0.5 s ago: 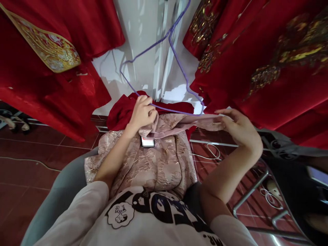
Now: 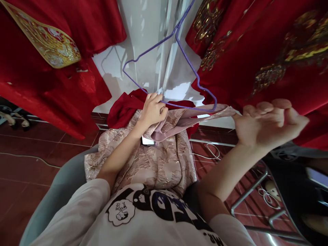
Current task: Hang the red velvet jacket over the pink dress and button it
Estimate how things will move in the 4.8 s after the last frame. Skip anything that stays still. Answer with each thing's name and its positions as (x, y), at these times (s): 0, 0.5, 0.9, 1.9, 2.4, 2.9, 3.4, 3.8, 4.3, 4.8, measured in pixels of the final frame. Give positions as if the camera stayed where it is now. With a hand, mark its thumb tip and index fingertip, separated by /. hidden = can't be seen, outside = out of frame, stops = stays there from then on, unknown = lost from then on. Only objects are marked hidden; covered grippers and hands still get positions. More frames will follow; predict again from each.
red velvet jacket: (128, 106) (128, 106) (128, 106) (128, 106) (128, 106) (122, 112) (122, 113) (120, 108) (128, 86) (144, 79)
pink brocade dress: (146, 156) (147, 153) (146, 153) stops
purple clothes hanger: (175, 36) (178, 39) (182, 38) (183, 38) (182, 38) (181, 39) (181, 38) (182, 37) (180, 37) (179, 37)
left hand: (163, 107)/(163, 113) (171, 109)/(170, 114) (178, 108)/(177, 114) (121, 78)/(118, 68) (140, 58)/(141, 47) (138, 102)/(136, 95) (132, 100)/(131, 100) (133, 86)/(131, 85) (136, 52)/(135, 51) (154, 54)/(151, 56)
right hand: (278, 108)/(260, 108) (326, 80)/(271, 78) (233, 84)/(236, 84) (208, 63)/(201, 70) (203, 66)/(196, 74) (201, 68)/(194, 75) (201, 66)/(194, 74) (202, 67)/(195, 74) (202, 69)/(194, 74) (198, 58)/(195, 72)

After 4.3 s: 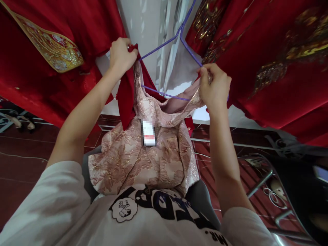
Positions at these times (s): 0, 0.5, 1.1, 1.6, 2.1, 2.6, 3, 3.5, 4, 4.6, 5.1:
red velvet jacket: (129, 89) (144, 82) (149, 83) (157, 82) (167, 78) (169, 80) (171, 83) (169, 81) (168, 85) (164, 84) (164, 83)
pink brocade dress: (148, 150) (147, 152) (147, 157) stops
left hand: (136, 54)/(135, 53) (154, 56)/(151, 58) (155, 65)/(148, 65) (153, 66)/(152, 62) (157, 62)/(152, 61) (156, 69)/(155, 60) (161, 67)/(155, 62) (169, 96)/(166, 93) (158, 93)/(151, 91) (155, 93)/(155, 94) (155, 96)/(155, 95)
right hand: (202, 69)/(194, 74) (198, 58)/(195, 73) (167, 94)/(165, 99) unknown

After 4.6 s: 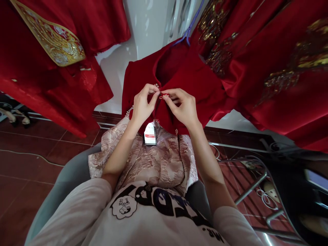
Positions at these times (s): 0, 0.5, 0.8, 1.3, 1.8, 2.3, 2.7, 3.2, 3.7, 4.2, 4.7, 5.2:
left hand: (159, 92)/(159, 93) (158, 94)/(159, 94) (162, 96)/(162, 94) (163, 91)/(159, 95) (160, 94)/(157, 87) (169, 90)/(159, 79) (158, 89)/(154, 88) (161, 90)/(155, 89) (165, 89)/(165, 87) (163, 88)/(163, 86) (162, 91)/(164, 88) (161, 90)/(165, 88)
right hand: (163, 97)/(161, 94) (162, 94)/(161, 92) (162, 93)/(160, 92) (162, 93)/(160, 91) (162, 91)/(160, 89) (173, 93)/(172, 91) (172, 93)/(170, 89) (170, 94)/(169, 89) (166, 91)/(164, 87) (166, 91)/(165, 86) (163, 90)/(165, 88) (161, 90)/(165, 86)

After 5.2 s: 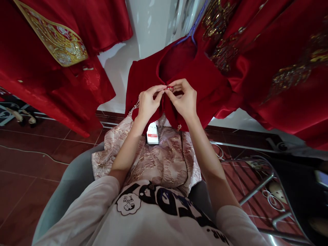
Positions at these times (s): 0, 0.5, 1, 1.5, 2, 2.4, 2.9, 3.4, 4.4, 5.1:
red velvet jacket: (175, 78) (175, 78) (173, 79) (174, 79) (173, 78) (172, 81) (172, 81) (173, 81) (175, 88) (174, 91)
left hand: (164, 89)/(168, 87) (166, 90)/(169, 88) (171, 87)/(173, 87) (173, 89)/(173, 88) (173, 88)/(171, 89) (170, 91)/(173, 91) (169, 91)/(173, 91) (170, 91)/(169, 90) (172, 90)/(167, 96) (170, 124)/(165, 123)
right hand: (164, 90)/(168, 85) (164, 90)/(169, 80) (168, 85)/(170, 78) (173, 80)/(173, 81) (173, 80)/(173, 79) (173, 81)/(170, 79) (174, 80)/(171, 79) (174, 79)/(171, 79) (173, 107)/(180, 99) (176, 111)/(179, 107)

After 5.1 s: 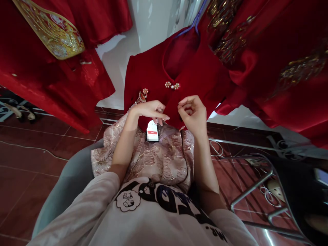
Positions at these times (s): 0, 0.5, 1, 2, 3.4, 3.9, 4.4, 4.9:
left hand: (171, 121)/(165, 120) (168, 99)/(166, 99) (153, 98)/(144, 90) (154, 95)/(153, 91) (143, 94)/(142, 90) (142, 86)/(144, 85) (145, 86)/(147, 85) (147, 87)/(147, 86)
right hand: (177, 107)/(180, 103) (165, 113)/(172, 108) (167, 121)/(175, 111) (161, 115)/(172, 113) (156, 110)/(158, 106) (145, 85)/(149, 81) (146, 87)/(148, 83) (147, 88)/(147, 84)

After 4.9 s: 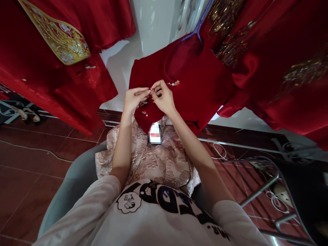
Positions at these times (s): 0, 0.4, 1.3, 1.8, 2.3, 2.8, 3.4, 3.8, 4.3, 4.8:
left hand: (150, 90)/(149, 89) (147, 96)/(150, 92) (147, 97)/(148, 93) (156, 117)/(149, 100) (149, 113)/(148, 105) (161, 111)/(153, 107) (153, 107)/(153, 105) (152, 105)/(151, 100) (151, 120)/(150, 111) (140, 109)/(141, 105)
right hand: (149, 91)/(149, 87) (149, 92)/(150, 88) (166, 122)/(166, 115) (165, 116)/(166, 107) (161, 122)/(162, 120) (165, 119)/(171, 118) (168, 117)/(175, 115) stops

